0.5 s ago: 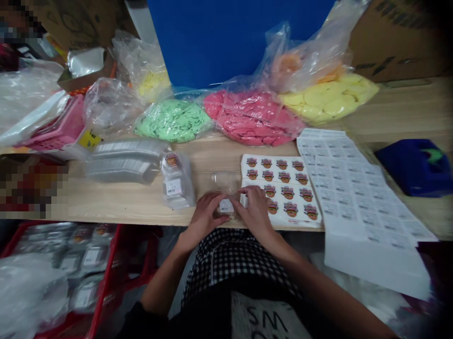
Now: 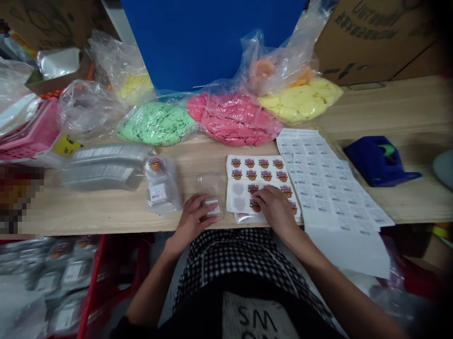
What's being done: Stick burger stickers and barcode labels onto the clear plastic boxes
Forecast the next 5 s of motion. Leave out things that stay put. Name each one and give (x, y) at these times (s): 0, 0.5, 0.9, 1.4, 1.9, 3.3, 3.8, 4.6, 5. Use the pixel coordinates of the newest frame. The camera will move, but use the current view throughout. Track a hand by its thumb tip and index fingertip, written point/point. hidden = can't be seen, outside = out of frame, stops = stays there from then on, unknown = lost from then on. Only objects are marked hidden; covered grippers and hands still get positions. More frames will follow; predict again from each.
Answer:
clear plastic box: (210, 196) (210, 197) (211, 197) (211, 194) (211, 197) (218, 185) (215, 199) (154, 183) (157, 178)
clear plastic box: hidden hidden hidden hidden hidden (244, 196) (249, 206) (204, 202) (210, 195)
small white barcode label: (212, 206) (212, 206) (212, 207) (212, 208) (212, 208) hidden hidden (154, 195) (157, 191)
burger sticker: (253, 189) (254, 188) (264, 194) (211, 176) (210, 181) hidden hidden (151, 167) (156, 162)
left hand: (215, 219)/(218, 206) (215, 219)/(217, 205) (215, 219)/(217, 205) (215, 221)/(216, 206) (215, 221)/(216, 206) (215, 204)/(208, 188) (173, 229)/(186, 202) (158, 207)/(155, 189) (221, 221)/(225, 203)
right hand: (255, 196)/(253, 202) (256, 195)/(255, 200) (267, 188)/(268, 192) (209, 171)/(211, 173) (207, 174)/(207, 175) (252, 192)/(241, 183) (275, 206)/(258, 201) (224, 210)/(217, 203) (320, 197)/(310, 196)

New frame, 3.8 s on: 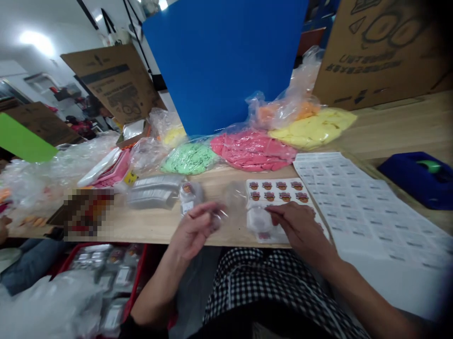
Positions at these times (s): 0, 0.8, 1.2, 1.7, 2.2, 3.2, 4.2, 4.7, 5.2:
white barcode label sheet: (382, 231) (382, 231) (377, 226) (374, 224) (369, 214) (369, 221) stops
clear plastic box: (228, 205) (188, 199) stops
clear plastic box: (258, 215) (226, 218) (230, 210) (238, 210) (238, 210) (238, 210) (230, 217) stops
small white barcode label: hidden hidden hidden hidden outside (400, 226) (231, 226) stops
left hand: (200, 214)/(208, 205) (190, 216)/(188, 203) (241, 235)/(243, 217) (367, 268)/(369, 264) outside/(442, 257) (384, 227)/(384, 229) (236, 243)/(225, 211) stops
right hand: (279, 215)/(267, 212) (244, 226)/(239, 221) (343, 216)/(335, 215) outside outside (445, 220)/(418, 234) (233, 224)/(237, 228) (233, 226)/(236, 230) (230, 227)/(235, 224)

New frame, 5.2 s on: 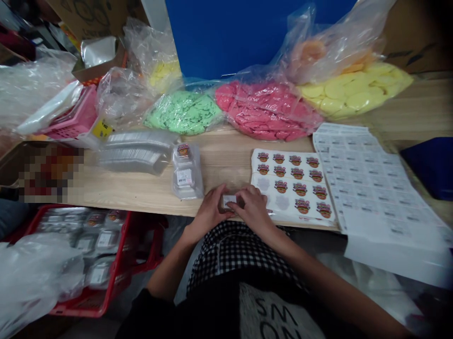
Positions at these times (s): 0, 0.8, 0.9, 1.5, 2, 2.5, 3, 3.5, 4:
clear plastic box: (229, 189) (230, 189) (230, 188) (230, 189) (230, 189) (230, 188) (228, 187) (228, 188) (182, 169)
small white barcode label: (229, 201) (230, 201) (230, 200) (230, 201) (230, 201) (230, 202) (230, 202) (230, 202) (185, 182)
burger sticker: (299, 189) (299, 189) (299, 189) (299, 182) (314, 182) (237, 162) (224, 161) (224, 164) (158, 139)
left hand: (234, 215)/(227, 184) (233, 214)/(234, 194) (233, 214)/(234, 194) (233, 214)/(234, 194) (234, 214)/(235, 194) (234, 216)/(234, 194) (234, 216)/(234, 194) (235, 216)/(234, 194) (197, 199)/(190, 169)
right hand: (230, 201)/(234, 197) (285, 177)/(282, 182) (285, 177)/(282, 181) (285, 178)/(284, 182) (291, 182)/(289, 188) (235, 165)/(235, 167) (229, 166)/(228, 168) (228, 168)/(226, 163) (256, 153)/(254, 152)

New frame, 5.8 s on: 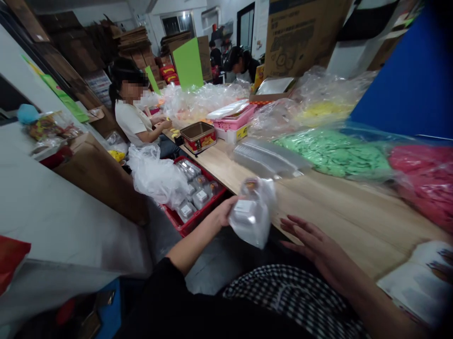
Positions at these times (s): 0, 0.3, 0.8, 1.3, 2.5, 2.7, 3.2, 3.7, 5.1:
stack of labelled clear boxes: (253, 211) (195, 196) (170, 182) (176, 188) (182, 202) (178, 194) stops
stack of blank clear boxes: (283, 162) (283, 162) (283, 162) (283, 162) (283, 162) (283, 162) (283, 162) (280, 161) (324, 183)
small white barcode label: (244, 208) (207, 197) (170, 187) (171, 189) (184, 203) (183, 198) stops
burger sticker: (251, 186) (209, 178) (168, 171) (167, 173) (174, 190) stops
left hand: (236, 198)/(239, 205) (184, 189)/(190, 194) (163, 177)/(162, 177) (168, 183)/(171, 184) (180, 192)/(170, 184) (218, 175)/(215, 168) (247, 138)/(242, 135) (274, 154)/(266, 153) (349, 210)/(351, 188)
right hand: (294, 227)/(287, 218) (296, 237)/(292, 227) (304, 239)/(301, 231) (301, 245)/(298, 235) (319, 253)/(312, 243) (328, 240)/(319, 236) (321, 189)/(315, 191) (300, 159)/(290, 164) (325, 210)/(317, 205)

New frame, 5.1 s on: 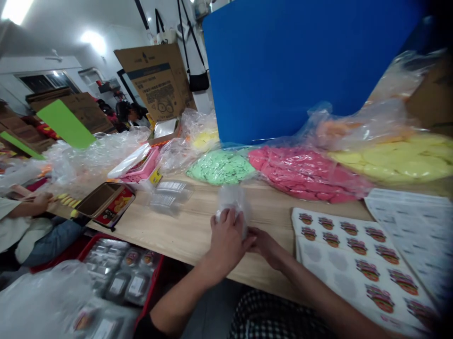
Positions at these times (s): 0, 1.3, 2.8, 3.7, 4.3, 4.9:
white barcode label sheet: (419, 240) (419, 240) outside outside outside outside
stack of blank clear boxes: (232, 211) (234, 210) (256, 225) stops
left hand: (254, 238)/(245, 214) (223, 211)/(222, 197) (379, 336)/outside outside outside outside
right hand: (245, 237)/(239, 234) (258, 200)/(251, 197) outside outside outside outside

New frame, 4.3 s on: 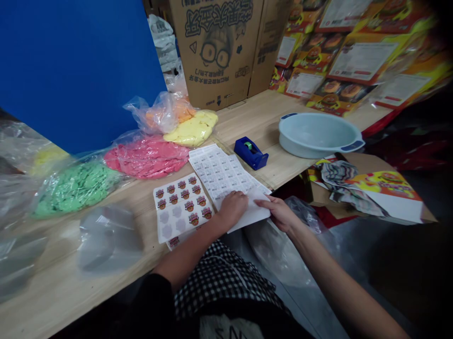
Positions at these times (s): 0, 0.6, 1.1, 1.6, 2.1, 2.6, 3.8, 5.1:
small white barcode label: hidden hidden hidden (239, 193) (221, 194) hidden (85, 262) (92, 265)
left hand: (246, 202)/(245, 203) (248, 202)/(246, 203) (246, 202)/(245, 204) (235, 194)/(237, 198) (218, 201)/(220, 198) (164, 229)/(167, 222) (113, 269)/(75, 243) (106, 274)/(90, 251)
right hand: (254, 202)/(251, 199) (254, 203)/(250, 200) (253, 203)/(249, 200) (255, 203)/(254, 196) (238, 186)/(237, 197) (170, 203)/(181, 209) (76, 258)/(90, 257) (112, 224)/(114, 220)

